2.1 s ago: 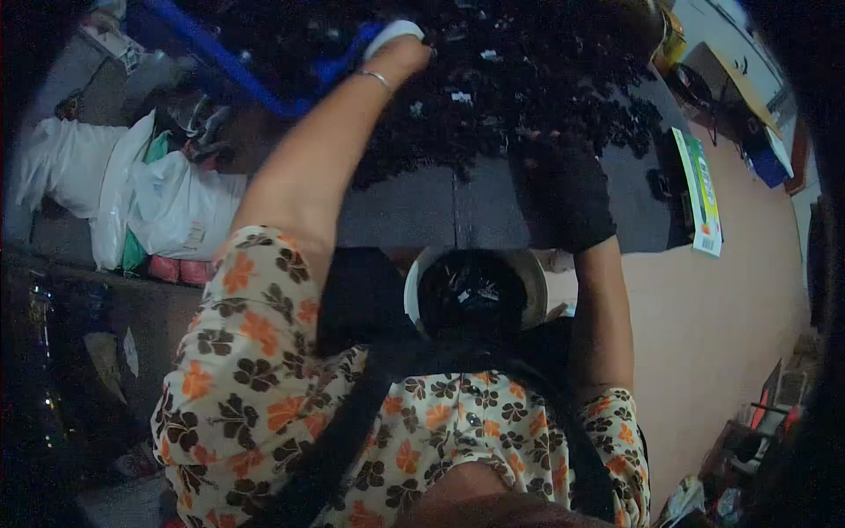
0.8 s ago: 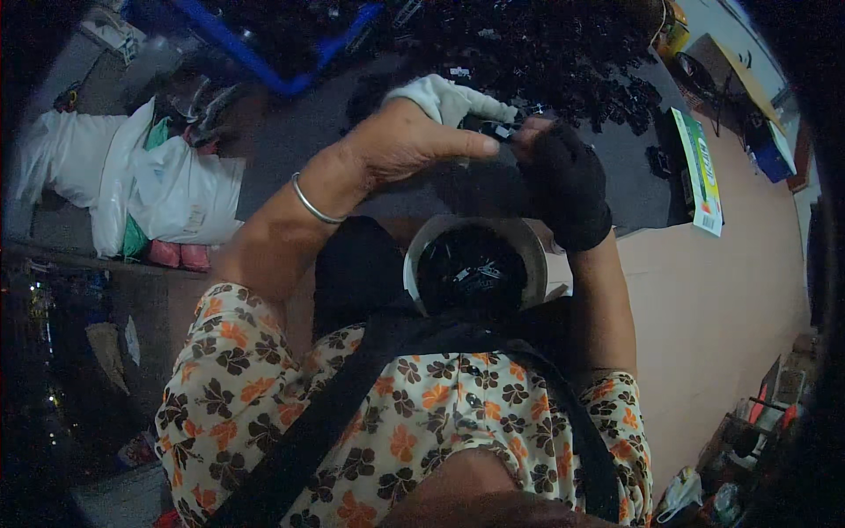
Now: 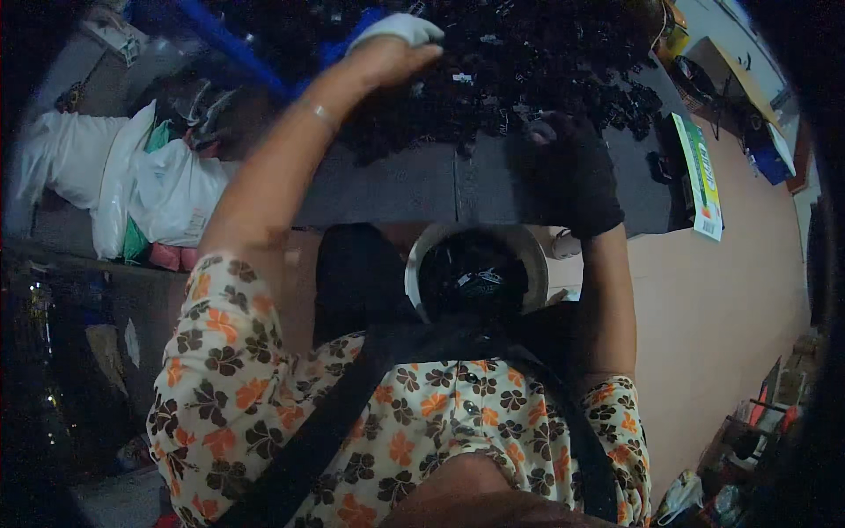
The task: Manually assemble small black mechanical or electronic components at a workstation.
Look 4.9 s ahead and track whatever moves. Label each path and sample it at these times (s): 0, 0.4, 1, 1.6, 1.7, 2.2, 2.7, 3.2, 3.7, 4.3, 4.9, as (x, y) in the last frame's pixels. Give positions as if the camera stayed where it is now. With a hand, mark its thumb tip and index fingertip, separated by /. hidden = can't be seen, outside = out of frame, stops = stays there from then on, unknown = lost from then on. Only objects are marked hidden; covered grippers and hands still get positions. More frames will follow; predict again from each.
black plastic clip: hidden hidden (449, 70) (493, 108) (496, 112) (505, 133) (488, 167) hidden hidden hidden hidden
black plastic clip: hidden hidden hidden hidden hidden hidden hidden hidden (433, 36) (494, 128) (495, 135)
left hand: (438, 48)/(435, 32) (458, 42)/(451, 34) (430, 71)/(448, 58) (473, 102)/(483, 103) (481, 101)/(496, 105) (493, 116)/(504, 120) (480, 169)/(499, 159) (431, 33)/(424, 23) (423, 48)/(428, 38) (480, 114)/(502, 110) (492, 155)/(509, 125)
right hand: (532, 140)/(542, 119) (523, 146)/(525, 118) (522, 144)/(523, 123) (519, 134)/(514, 123) (512, 138)/(507, 125) (506, 151)/(509, 135) (494, 180)/(495, 165) (532, 136)/(539, 115) (538, 141)/(542, 121) (531, 137)/(523, 122) (520, 159)/(517, 153)

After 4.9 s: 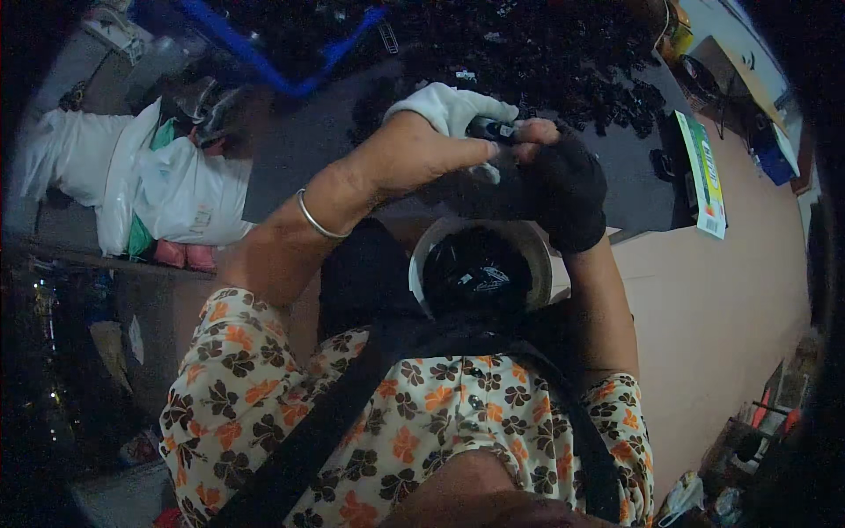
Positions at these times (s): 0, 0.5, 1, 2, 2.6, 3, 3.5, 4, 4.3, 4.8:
black plastic clip: (494, 131) (495, 149) hidden hidden hidden hidden hidden hidden hidden hidden
left hand: (491, 151)/(508, 120) (490, 147)/(508, 136) (430, 77)/(418, 50) (420, 84)/(427, 62) (422, 78)/(433, 61) (510, 128)/(525, 77) (534, 14)/outside (417, 151)/(404, 80) (527, 107)/(509, 46) (537, 79)/(532, 52)
right hand: (520, 154)/(517, 148) (503, 166)/(507, 143) (522, 145)/(533, 122) (552, 150)/(557, 134) (557, 150)/(564, 139) (541, 154)/(549, 136) (549, 146)/(552, 139) (541, 149)/(547, 142) stops

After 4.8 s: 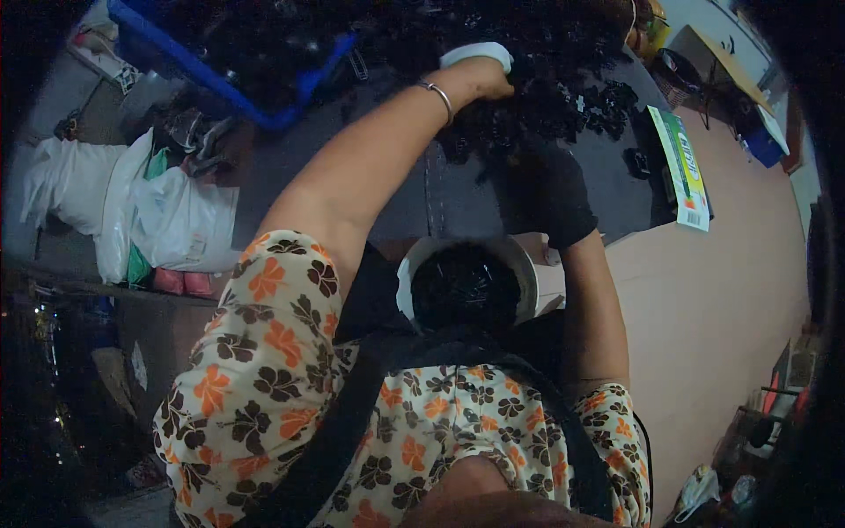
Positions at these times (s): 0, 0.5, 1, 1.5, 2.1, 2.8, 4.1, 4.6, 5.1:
black plastic clip: hidden hidden hidden hidden hidden hidden (402, 269) (414, 245) (426, 250)
left hand: (510, 91)/(504, 65) (418, 17)/(419, 6) (453, 3)/outside (458, 28)/(455, 10) (411, 70)/(408, 53) (367, 187)/(344, 141) (402, 292)/(417, 255) (389, 271)/(404, 240) (410, 271)/(421, 248)
right hand: (511, 167)/(517, 150) (513, 163)/(515, 145) (517, 191)/(518, 171) (512, 183)/(519, 172) (512, 168)/(518, 153) (538, 165)/(548, 151) (449, 289)/(439, 291) (450, 264)/(455, 261) (440, 253)/(454, 236)

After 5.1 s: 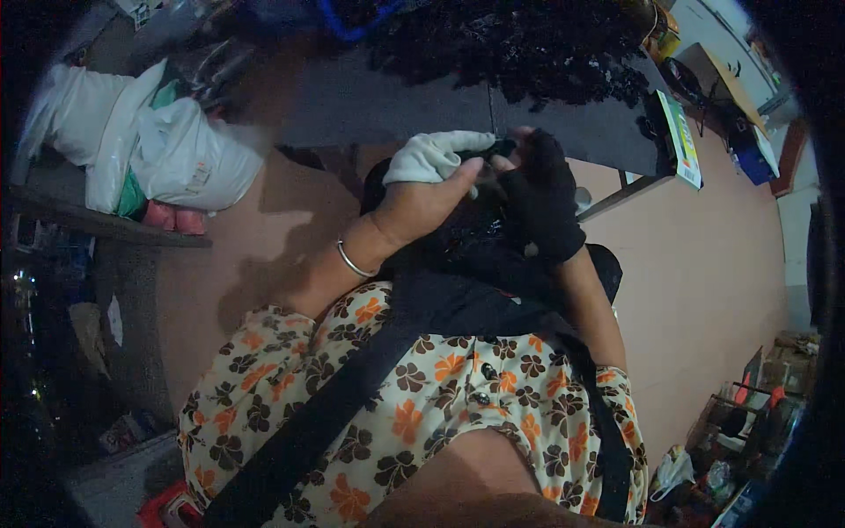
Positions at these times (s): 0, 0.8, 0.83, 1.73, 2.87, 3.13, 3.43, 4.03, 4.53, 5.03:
black plastic clip: hidden hidden hidden (485, 121) (476, 158) hidden hidden hidden hidden hidden
black plastic clip: hidden hidden hidden hidden hidden hidden (423, 65) (435, 106) (447, 121) (464, 144)
left hand: (478, 166)/(488, 149) (423, 84)/(422, 73) (424, 85)/(424, 74) (462, 111)/(484, 105) (466, 147)/(471, 129) (397, 68)/(390, 60) (410, 76)/(403, 80) (429, 112)/(436, 93) (444, 130)/(459, 109) (454, 145)/(461, 137)
right hand: (504, 156)/(513, 145) (521, 111)/(532, 99) (525, 113)/(535, 101) (502, 150)/(502, 137) (493, 167)/(495, 155) (477, 117)/(481, 92) (445, 100)/(458, 88) (489, 124)/(481, 108) (479, 149)/(466, 136) (470, 150)/(470, 138)

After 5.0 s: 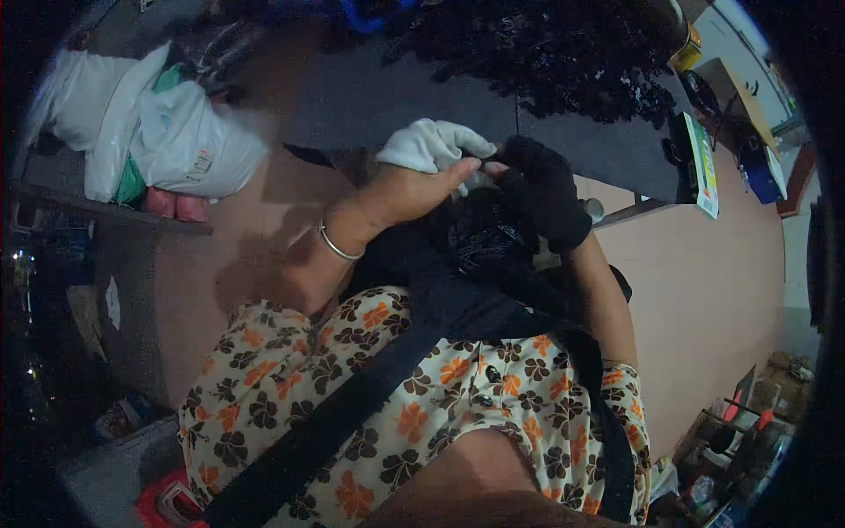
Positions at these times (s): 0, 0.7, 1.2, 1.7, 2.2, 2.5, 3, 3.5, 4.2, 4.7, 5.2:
black plastic clip: hidden (451, 74) (482, 132) (495, 129) (503, 137) (488, 144) hidden hidden hidden hidden hidden
black plastic clip: hidden hidden hidden hidden hidden hidden hidden hidden (493, 126) (492, 137) (480, 145)
left hand: (475, 160)/(484, 150) (448, 74)/(455, 65) (477, 105)/(497, 115) (480, 137)/(493, 121) (495, 162)/(507, 138) (487, 153)/(495, 138) (461, 59)/(463, 42) (463, 76)/(454, 68) (478, 127)/(501, 104) (496, 145)/(509, 128) (476, 147)/(486, 132)
right hand: (492, 165)/(491, 150) (516, 133)/(514, 108) (507, 154)/(505, 142) (521, 145)/(529, 144) (514, 137)/(502, 155) (511, 147)/(520, 136) (532, 121)/(545, 102) (541, 120)/(543, 104) (518, 152)/(523, 138) (525, 160)/(521, 149) (511, 162)/(512, 139)

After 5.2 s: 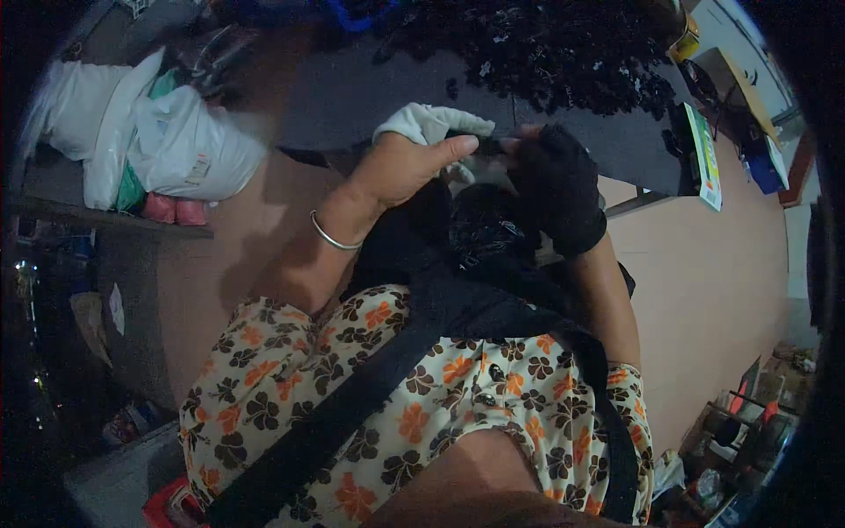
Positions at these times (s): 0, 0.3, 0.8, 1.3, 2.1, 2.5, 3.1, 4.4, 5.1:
black plastic clip: hidden hidden hidden (413, 58) (463, 121) (479, 107) (482, 143) hidden hidden
left hand: (476, 145)/(486, 130) (476, 159)/(489, 145) (427, 88)/(422, 56) (401, 64)/(405, 51) (461, 133)/(476, 106) (463, 143)/(475, 119) (470, 159)/(478, 139) (469, 117)/(476, 94) (479, 142)/(488, 120)
right hand: (513, 160)/(513, 136) (505, 174)/(503, 154) (493, 153)/(496, 135) (467, 116)/(469, 104) (495, 143)/(496, 128) (488, 147)/(487, 142) (490, 147)/(492, 138) (516, 133)/(518, 114) (519, 157)/(509, 143)

